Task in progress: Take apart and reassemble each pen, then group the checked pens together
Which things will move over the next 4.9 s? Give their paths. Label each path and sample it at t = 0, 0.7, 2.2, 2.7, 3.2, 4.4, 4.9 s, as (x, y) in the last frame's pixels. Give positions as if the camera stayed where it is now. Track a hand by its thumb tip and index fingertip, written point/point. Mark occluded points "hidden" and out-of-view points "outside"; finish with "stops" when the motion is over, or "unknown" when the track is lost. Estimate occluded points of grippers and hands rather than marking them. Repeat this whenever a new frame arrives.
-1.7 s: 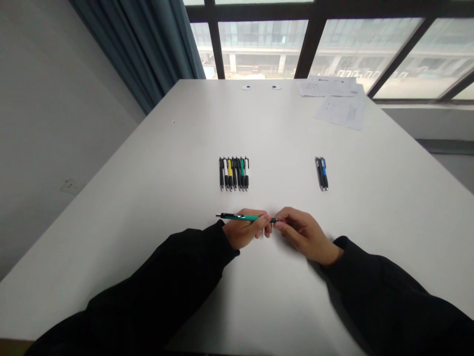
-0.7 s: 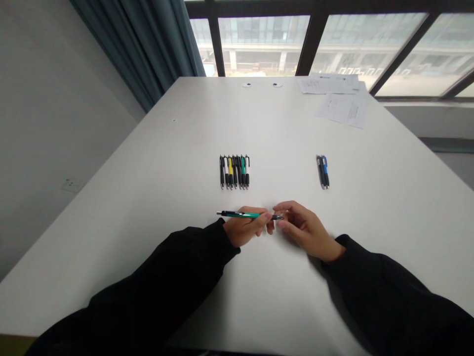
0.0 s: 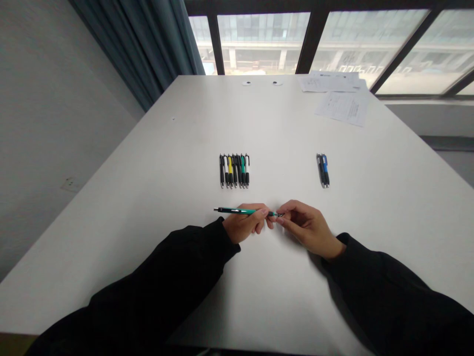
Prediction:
green pen with black grip: (247, 212) (245, 205) (242, 197) stops
silver pen tip cone: (280, 216) hidden (275, 203) hidden hidden hidden (289, 206)
small pen spring: hidden hidden hidden (270, 198) (271, 199) (278, 206) (289, 210)
left hand: (268, 209)/(274, 224) (264, 202)/(272, 212) (257, 192)/(265, 201) (255, 193)/(264, 200) (256, 193)/(264, 200) (264, 199)/(269, 205) (261, 196)/(267, 203)
right hand: (278, 220)/(278, 216) (279, 213)/(275, 212) (269, 208)/(268, 179) (287, 221)/(282, 219) (291, 210)/(289, 208) (284, 208)/(283, 210) (297, 211)/(295, 211)

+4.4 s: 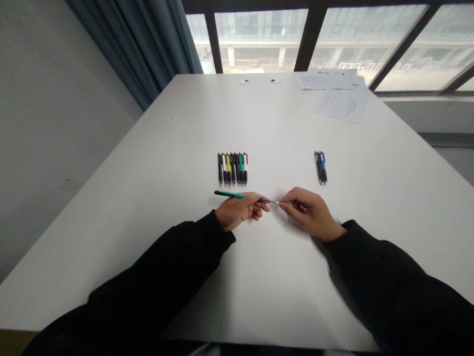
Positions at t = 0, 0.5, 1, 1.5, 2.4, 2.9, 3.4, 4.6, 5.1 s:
green pen with black grip: (243, 197) (240, 195) (240, 195) (240, 195) (245, 200) (235, 194) (236, 194) (244, 201) (263, 217)
small pen spring: (276, 203) (287, 206) (287, 207) (287, 206) hidden hidden hidden hidden hidden
thin ink refill: hidden hidden hidden hidden (275, 206) (291, 207) (288, 207) (289, 205) (288, 202)
left hand: (261, 196)/(267, 202) (258, 193)/(265, 200) (259, 193)/(265, 200) (259, 193)/(265, 200) (264, 199)/(271, 207) (250, 188)/(260, 196) (252, 190)/(261, 198) (262, 194)/(273, 208) (278, 213)/(289, 219)
right hand: (281, 205)/(280, 207) (295, 207)/(293, 208) (293, 208)/(293, 209) (293, 208)/(294, 209) (283, 214)/(279, 210) (310, 210)/(313, 214) (305, 210)/(304, 211) (300, 215)/(298, 207) (291, 224)/(284, 222)

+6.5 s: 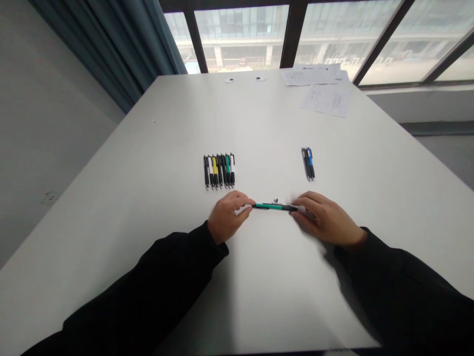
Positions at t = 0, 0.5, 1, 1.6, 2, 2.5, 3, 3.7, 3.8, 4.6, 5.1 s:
green pen with black grip: (275, 207) (275, 208) (275, 208) (275, 206) (274, 207) (276, 231) (269, 229) (269, 236) (270, 238) (270, 237) (272, 234)
thin ink refill: (277, 204) (277, 204) (277, 204) (277, 204) (277, 204) (277, 204) (279, 210) (306, 203) (308, 198) (298, 206) hidden
left hand: (249, 207)/(256, 204) (247, 205)/(254, 205) (249, 207)/(252, 207) (249, 205)/(251, 206) (250, 202)/(252, 199) (277, 242)/(280, 230) (276, 239)/(272, 232) (275, 250)/(275, 241) (275, 251)/(277, 241) (277, 244)/(279, 238) (279, 241)/(279, 237)
right hand: (296, 215)/(292, 207) (300, 216)/(294, 209) (300, 214)/(298, 211) (300, 214)/(299, 211) (300, 215)/(297, 212) (295, 214)/(296, 216) (293, 212)/(290, 213) (318, 192)/(315, 193) (320, 189)/(317, 189) (312, 194)/(312, 195) (295, 210)/(293, 208)

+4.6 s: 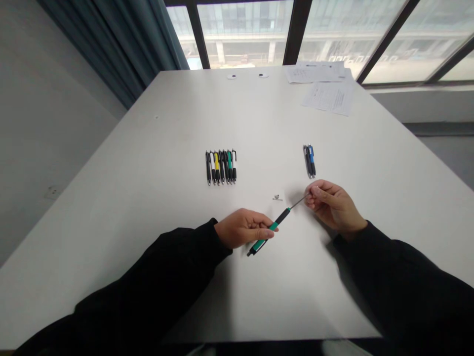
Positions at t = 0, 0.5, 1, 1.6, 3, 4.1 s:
small pen spring: (278, 200) (278, 200) (278, 200) (278, 200) (294, 204) hidden
right hand: (313, 190)/(312, 191) (295, 205)/(293, 203) (289, 203)/(292, 208) (289, 206)/(289, 210) (301, 206)/(301, 204) (293, 206)/(291, 205)

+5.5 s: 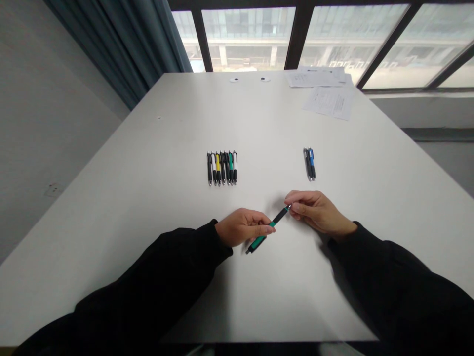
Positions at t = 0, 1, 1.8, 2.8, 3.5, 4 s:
green pen with black grip: (269, 228) (270, 231) (270, 231) (282, 215) (281, 228) (270, 206)
left hand: (274, 231)/(272, 234) (278, 234)/(271, 238) (278, 235)/(272, 239) (274, 227)/(276, 223) (279, 246)/(281, 242) (277, 226)/(272, 220)
right hand: (291, 208)/(285, 204) (292, 202)/(287, 213) (286, 210)/(297, 221) (295, 196)/(292, 195) (291, 196)/(287, 206) (277, 211)/(278, 215)

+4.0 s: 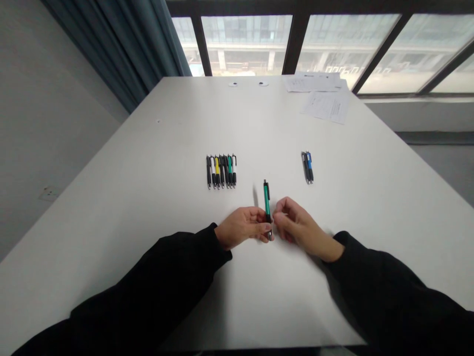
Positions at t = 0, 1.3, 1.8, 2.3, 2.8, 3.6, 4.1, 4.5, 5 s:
green pen with black grip: (268, 210) (316, 169) stops
white pen with black grip: (234, 171) (234, 171) (234, 171) (234, 171) (234, 171) (234, 171) (234, 171) (234, 171) (253, 183)
left hand: (275, 230)/(270, 224) (272, 217)/(265, 222) (272, 216)/(265, 222) (272, 216)/(265, 222) (272, 215)/(265, 221) (272, 216)/(266, 222) (242, 194)/(239, 184) (235, 188)/(231, 189) (241, 188)/(238, 186)
right hand: (274, 214)/(276, 219) (316, 183)/(325, 189) (320, 183)/(322, 183) (319, 183)/(320, 182) (311, 183)/(318, 176) (314, 180)/(315, 175) (317, 179)/(319, 177) (311, 185)/(310, 186) (290, 195)/(288, 185)

